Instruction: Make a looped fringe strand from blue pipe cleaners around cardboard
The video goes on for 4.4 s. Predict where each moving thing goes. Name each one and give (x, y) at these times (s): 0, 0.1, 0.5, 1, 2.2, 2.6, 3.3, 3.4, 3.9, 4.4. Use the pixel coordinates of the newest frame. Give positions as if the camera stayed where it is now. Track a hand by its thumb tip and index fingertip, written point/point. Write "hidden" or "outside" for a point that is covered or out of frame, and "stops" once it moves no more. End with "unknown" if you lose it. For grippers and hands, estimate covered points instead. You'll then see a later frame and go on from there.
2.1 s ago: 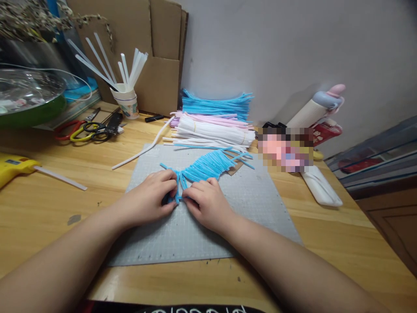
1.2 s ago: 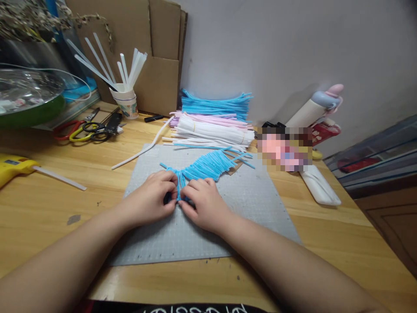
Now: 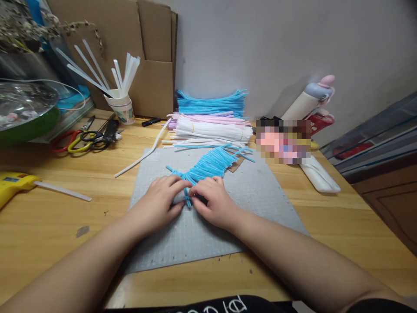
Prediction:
left hand: (181, 202)/(188, 193) (181, 201)/(188, 197) (183, 202)/(186, 199) (185, 200)/(185, 203) (178, 199)/(183, 199) (176, 202)/(180, 198) (178, 205)/(182, 199) (177, 205)/(182, 195) (178, 207)/(182, 198) (181, 192)/(174, 180)
right hand: (195, 198)/(191, 199) (195, 199)/(191, 200) (194, 200)/(190, 202) (191, 201)/(190, 200) (192, 198)/(186, 201) (191, 199)/(189, 202) (190, 202)/(183, 199) (189, 202)/(185, 201) (187, 198)/(186, 200) (189, 197)/(187, 199)

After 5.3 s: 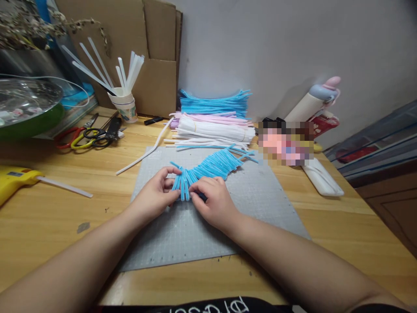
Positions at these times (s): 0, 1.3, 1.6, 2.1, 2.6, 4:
left hand: (185, 192)/(181, 175) (185, 195)/(185, 198) (187, 199)/(185, 203) (186, 196)/(187, 196) (188, 196)/(190, 188) (189, 196)/(184, 189)
right hand: (193, 193)/(191, 195) (198, 197)/(190, 192) (188, 201)/(187, 196) (191, 195)/(190, 194) (192, 194)/(189, 195) (193, 190)/(191, 190)

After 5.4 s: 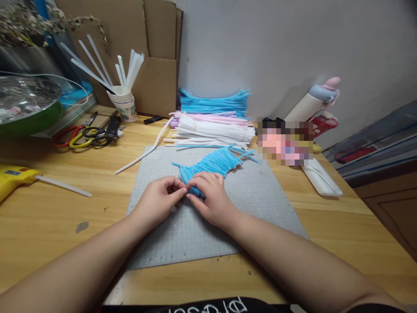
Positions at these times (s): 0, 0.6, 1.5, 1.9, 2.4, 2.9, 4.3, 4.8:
blue looped pipe cleaner fringe strand: (210, 167) (210, 167) (212, 205) (204, 201) (203, 197) (201, 199) (211, 183) (207, 195)
left hand: (189, 190)/(186, 193) (184, 190)/(183, 191) (241, 228)/(238, 215) (257, 220)/(251, 209) (247, 212)/(241, 204) (242, 214)/(237, 208) (172, 201)/(181, 210) (178, 206)/(170, 214)
right hand: (189, 195)/(187, 190) (189, 196)/(189, 197) (260, 222)/(257, 226) (256, 209)/(256, 212) (261, 207)/(260, 209) (249, 208)/(249, 215) (242, 202)/(243, 199) (252, 194)/(249, 197)

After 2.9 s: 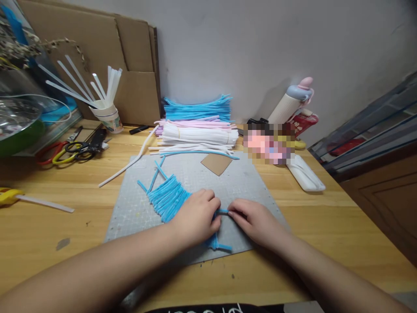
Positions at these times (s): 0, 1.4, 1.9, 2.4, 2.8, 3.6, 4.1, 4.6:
blue looped pipe cleaner fringe strand: (184, 207) (189, 190) (186, 203) stops
left hand: (222, 218)/(218, 212) (146, 213)/(158, 221) (156, 216)/(150, 225) (155, 208)/(149, 216) stops
right hand: (231, 212)/(231, 219) (219, 207)/(223, 204) (231, 198)/(230, 201) unknown

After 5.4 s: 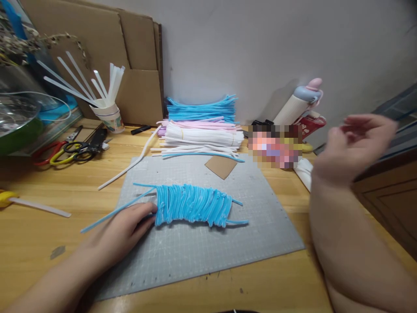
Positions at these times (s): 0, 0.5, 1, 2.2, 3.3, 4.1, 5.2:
blue looped pipe cleaner fringe strand: (193, 205) (193, 202) (194, 171) (176, 245) (187, 246) (176, 245) (166, 236)
left hand: (155, 218)/(158, 219) (156, 217)/(158, 220) (168, 202)/(171, 205) (168, 267)/(173, 215) (197, 247)/(194, 243) (185, 241)/(184, 241) (180, 227)/(176, 228)
right hand: (333, 135)/(340, 121) (231, 223)/(228, 221) (221, 197)/(215, 200) (205, 231)/(216, 246) (199, 239)/(209, 254) (208, 234)/(219, 246) (278, 220)/(202, 187)

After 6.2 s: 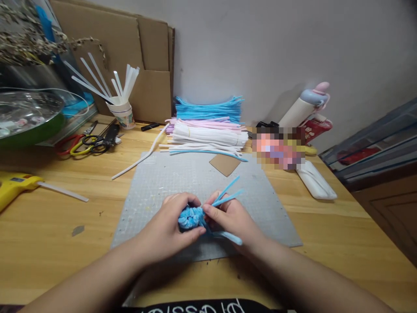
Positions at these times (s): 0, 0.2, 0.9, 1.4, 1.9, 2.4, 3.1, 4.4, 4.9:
blue looped pipe cleaner fringe strand: (192, 218) (191, 218) (195, 221) (196, 221) (198, 223) (197, 225) (191, 219) (194, 239) (205, 216)
left hand: (199, 225)/(200, 207) (199, 226)/(197, 207) (191, 213)/(204, 211) (194, 215)/(199, 205) (196, 213)/(200, 206) (195, 209)/(200, 206) (194, 224)/(202, 209) (206, 223)/(204, 202) (207, 216)/(209, 204)
right hand: (202, 205)/(206, 209) (202, 209)/(209, 211) (207, 207)/(209, 212) (205, 207)/(209, 210) (206, 209)/(207, 213) (208, 202)/(212, 207) (215, 211)/(217, 215) (219, 199)/(217, 198) (216, 214)/(215, 212)

